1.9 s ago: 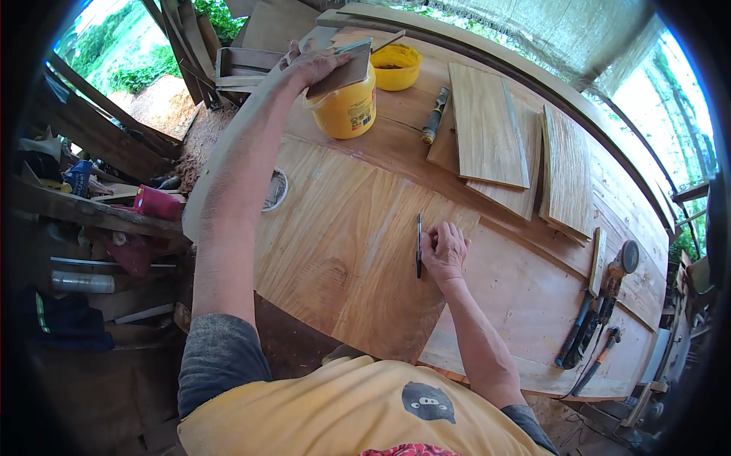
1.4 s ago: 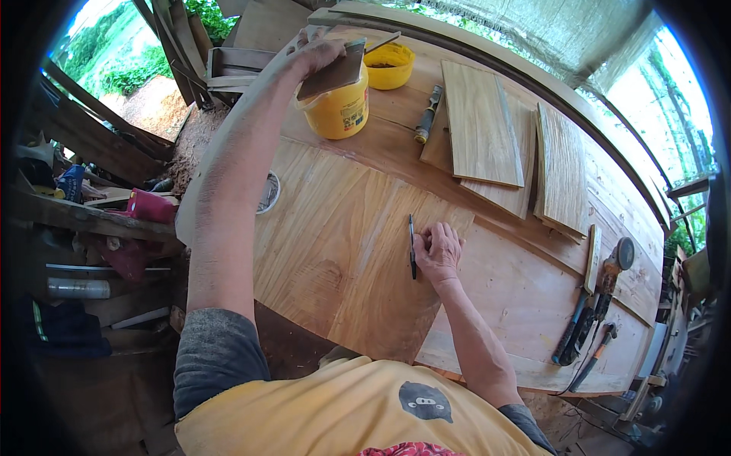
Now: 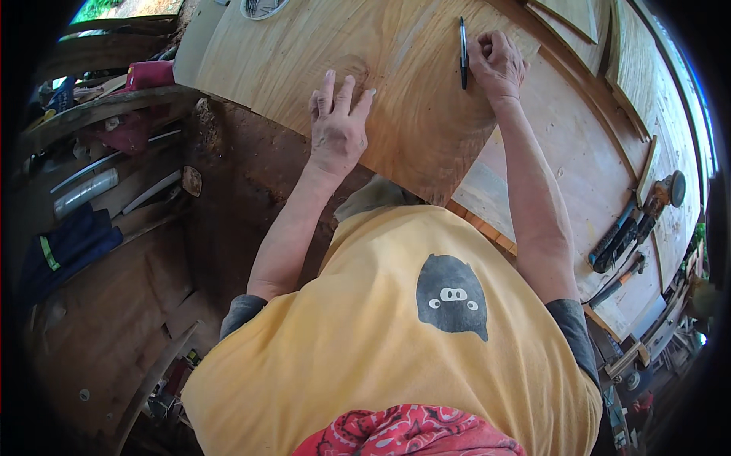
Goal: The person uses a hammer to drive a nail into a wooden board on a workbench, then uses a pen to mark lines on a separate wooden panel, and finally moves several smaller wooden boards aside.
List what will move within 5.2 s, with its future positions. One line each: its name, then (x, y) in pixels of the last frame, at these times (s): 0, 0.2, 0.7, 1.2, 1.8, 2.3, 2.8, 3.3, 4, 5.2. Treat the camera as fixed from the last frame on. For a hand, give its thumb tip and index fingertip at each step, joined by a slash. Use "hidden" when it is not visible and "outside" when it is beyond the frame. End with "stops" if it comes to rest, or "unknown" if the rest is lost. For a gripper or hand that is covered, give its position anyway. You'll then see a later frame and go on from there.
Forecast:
blue-handled claw hammer: (613, 231) (613, 231) (613, 231) (613, 231) (613, 231) (613, 231) (613, 231) (613, 231) (613, 231) (596, 206)
left hand: (353, 112)/(368, 93) (361, 112)/(377, 90) (351, 131)/(363, 101) (376, 128)/(372, 102) (372, 125)/(374, 97) (433, 26)/(434, 2) (395, 101)/(388, 64) (398, 113)/(382, 75) (365, 110)/(348, 80) (392, 79)/(392, 54)
right hand: (473, 39)/(481, 40) (473, 39)/(483, 39) (474, 39)/(484, 40) (475, 39)/(484, 39) (473, 41)/(482, 41) (473, 43)/(483, 44) (475, 41)/(483, 41) (498, 82)/(509, 76) (601, 252)/(615, 259) (591, 196)/(586, 199)

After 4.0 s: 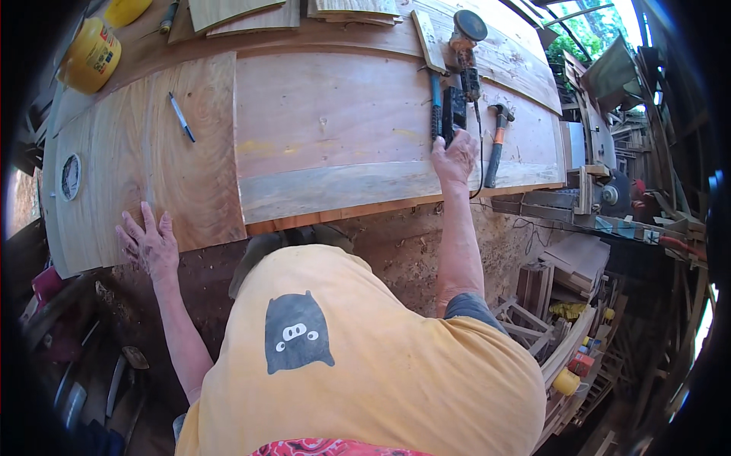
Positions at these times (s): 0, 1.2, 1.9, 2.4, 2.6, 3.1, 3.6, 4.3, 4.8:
blue-handled claw hammer: (435, 105) (357, 111) (165, 32) (175, 14) (189, 66) (185, 47) (172, 80) (180, 76) (181, 87)
left hand: (165, 213)/(142, 201) (161, 177)/(152, 159) unknown
right hand: (442, 138)/(462, 130) (349, 110)/(349, 117) (175, 42)/(192, 60) (173, 23)/(192, 42) (198, 69)/(222, 68) (190, 51)/(214, 58) (184, 85)/(208, 84) (190, 91)/(216, 86) (190, 93)/(216, 91)

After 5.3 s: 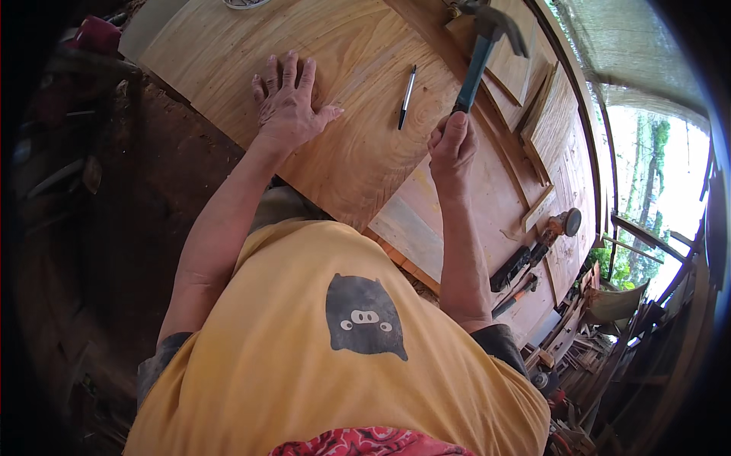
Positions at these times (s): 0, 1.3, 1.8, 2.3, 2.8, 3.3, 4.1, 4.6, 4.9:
blue-handled claw hammer: (474, 75) (441, 98) (404, 120) (361, 154) (369, 162) (347, 191) (437, 187) (453, 219) (475, 244)
right hand: (458, 110)/(437, 126) (445, 137)/(424, 153) (415, 156)/(406, 176) (383, 176)/(390, 190) (389, 190)/(390, 206) (377, 212)/(384, 227) (433, 215)/(426, 222) (438, 237)/(421, 242) (454, 256)/(439, 262)

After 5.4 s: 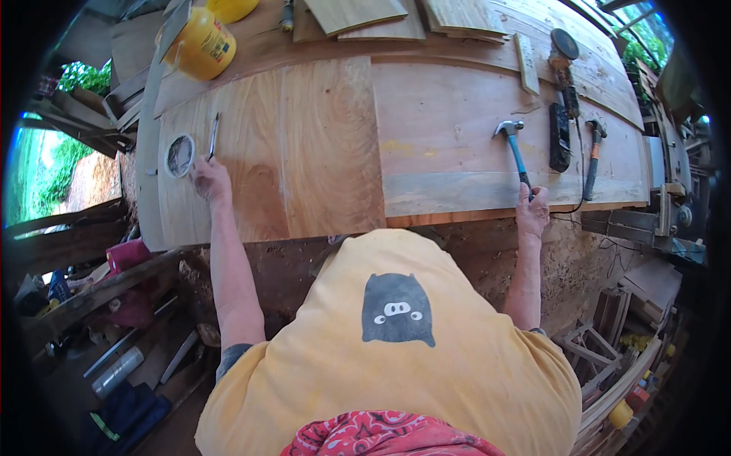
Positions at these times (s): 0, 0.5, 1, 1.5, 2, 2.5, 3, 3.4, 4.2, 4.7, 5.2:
blue-handled claw hammer: (517, 158) (531, 155) (542, 152) (542, 144) stops
light wooden board: (463, 14) (463, 14) (463, 14) (463, 14) (463, 14) outside outside outside outside stops
light wooden plank: hidden hidden hidden hidden hidden (470, 2) (470, 2) (470, 2) (426, 11) outside outside
left hand: (214, 156)/(205, 154) (302, 162)/(278, 146) (310, 159)/(286, 146) (357, 116)/(323, 106) (340, 120)/(311, 106) (331, 131)/(303, 115) unknown
right hand: (523, 180)/(535, 188) (531, 180)/(539, 186) (546, 174)/(555, 182) (508, 101)/(521, 91) (496, 44)/(506, 41) (457, 34)/(464, 42) (453, 38)/(470, 34) (442, 37)/(454, 27) (461, 43)/(478, 36) (374, 6)/(382, 7) (477, 31)/(491, 33)

